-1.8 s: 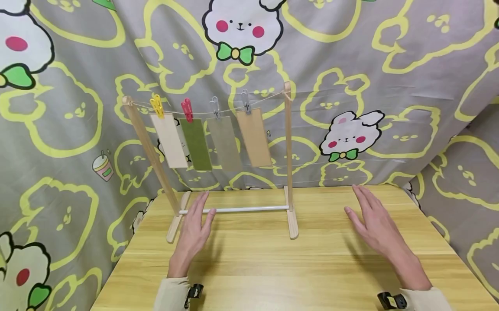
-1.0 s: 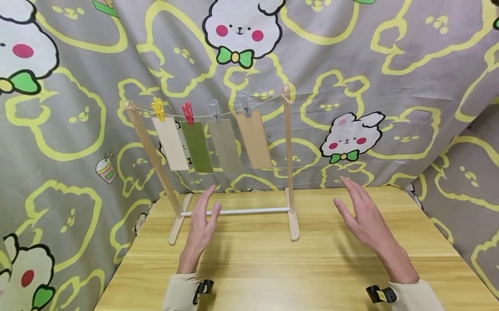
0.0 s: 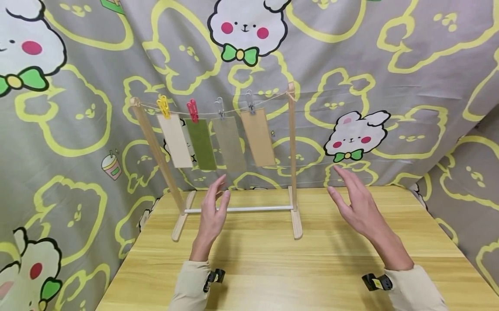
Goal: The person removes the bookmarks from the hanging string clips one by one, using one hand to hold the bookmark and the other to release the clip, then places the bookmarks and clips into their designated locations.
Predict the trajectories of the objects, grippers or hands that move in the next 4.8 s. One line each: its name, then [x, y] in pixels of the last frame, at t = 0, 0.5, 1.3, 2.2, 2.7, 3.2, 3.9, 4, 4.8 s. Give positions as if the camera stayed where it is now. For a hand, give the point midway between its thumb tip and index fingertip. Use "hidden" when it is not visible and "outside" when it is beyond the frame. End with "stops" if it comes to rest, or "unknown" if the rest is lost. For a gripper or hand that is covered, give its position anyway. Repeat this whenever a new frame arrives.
left hand: [227, 184] [231, 181] [236, 174] [244, 168] [247, 166] [249, 164] [254, 162] stops
right hand: [333, 178] [328, 174] [320, 167] [311, 161] [305, 156] [300, 152] [291, 146] [289, 145] [277, 132]

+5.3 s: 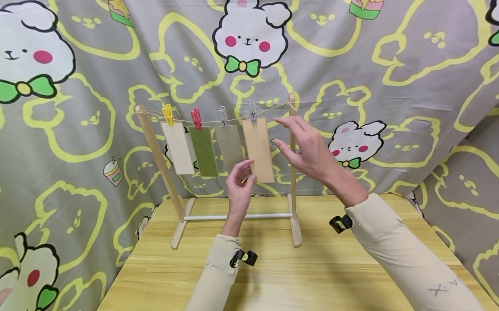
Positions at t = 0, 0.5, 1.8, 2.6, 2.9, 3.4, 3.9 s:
right hand: [276, 131] [266, 121] [253, 103] [249, 102] stops

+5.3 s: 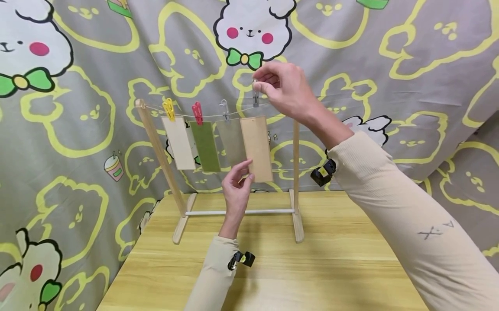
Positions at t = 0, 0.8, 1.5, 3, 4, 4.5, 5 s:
tan bookmark: [257, 149] [258, 155] [260, 165] [261, 179] [266, 190] [264, 192] [264, 196]
gray metal clip: [256, 98] [263, 112] [276, 129] [304, 161] [327, 188] [335, 192] [347, 195]
left hand: [252, 169] [253, 175] [254, 184] [255, 198] [260, 209] [259, 211] [260, 216]
right hand: [254, 81] [264, 98] [277, 116] [311, 158] [338, 188] [347, 193] [356, 195]

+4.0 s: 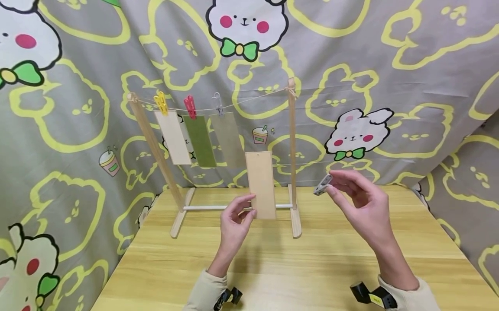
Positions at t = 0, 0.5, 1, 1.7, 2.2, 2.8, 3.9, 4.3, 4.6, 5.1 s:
tan bookmark: [261, 186] [259, 188] [259, 192] [266, 201] [267, 204] [269, 208] [271, 215] [270, 218] [272, 221] [276, 227]
gray metal clip: [322, 185] [331, 189] [343, 192] [349, 191] [349, 194] [346, 199] [346, 203] [344, 205] [341, 204] [335, 206]
left hand: [255, 205] [254, 208] [255, 212] [261, 219] [260, 223] [262, 225] [263, 230] [262, 232] [264, 235] [269, 241]
right hand: [333, 185] [343, 191] [353, 192] [357, 190] [355, 190] [350, 193] [348, 196] [346, 197] [343, 196] [336, 197]

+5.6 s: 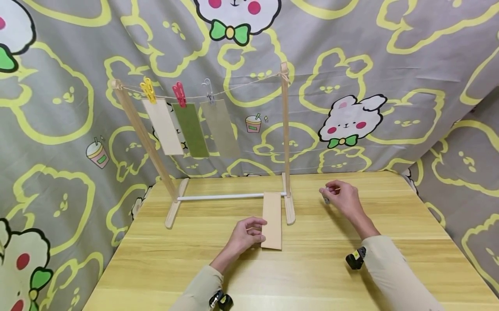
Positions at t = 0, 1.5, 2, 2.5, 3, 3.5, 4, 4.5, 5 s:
gray metal clip: [325, 198] [319, 207] stops
left hand: [266, 234] [272, 237] [271, 236] [266, 232] [264, 227] [265, 219] [265, 214] [261, 207] [254, 198]
right hand: [326, 189] [318, 203] [319, 201] [323, 197] [326, 194] [326, 192] [324, 188] [319, 186] [315, 184]

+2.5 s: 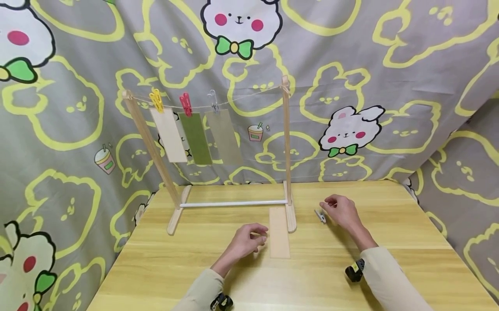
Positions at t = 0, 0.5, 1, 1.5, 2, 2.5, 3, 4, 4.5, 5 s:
left hand: [267, 238] [265, 233] [266, 225] [266, 219] [262, 213] [255, 204] [250, 199] [236, 190] [229, 183] [224, 175]
right hand: [324, 204] [326, 201] [326, 199] [324, 195] [319, 192] [315, 190] [305, 189] [287, 182] [284, 174] [277, 169]

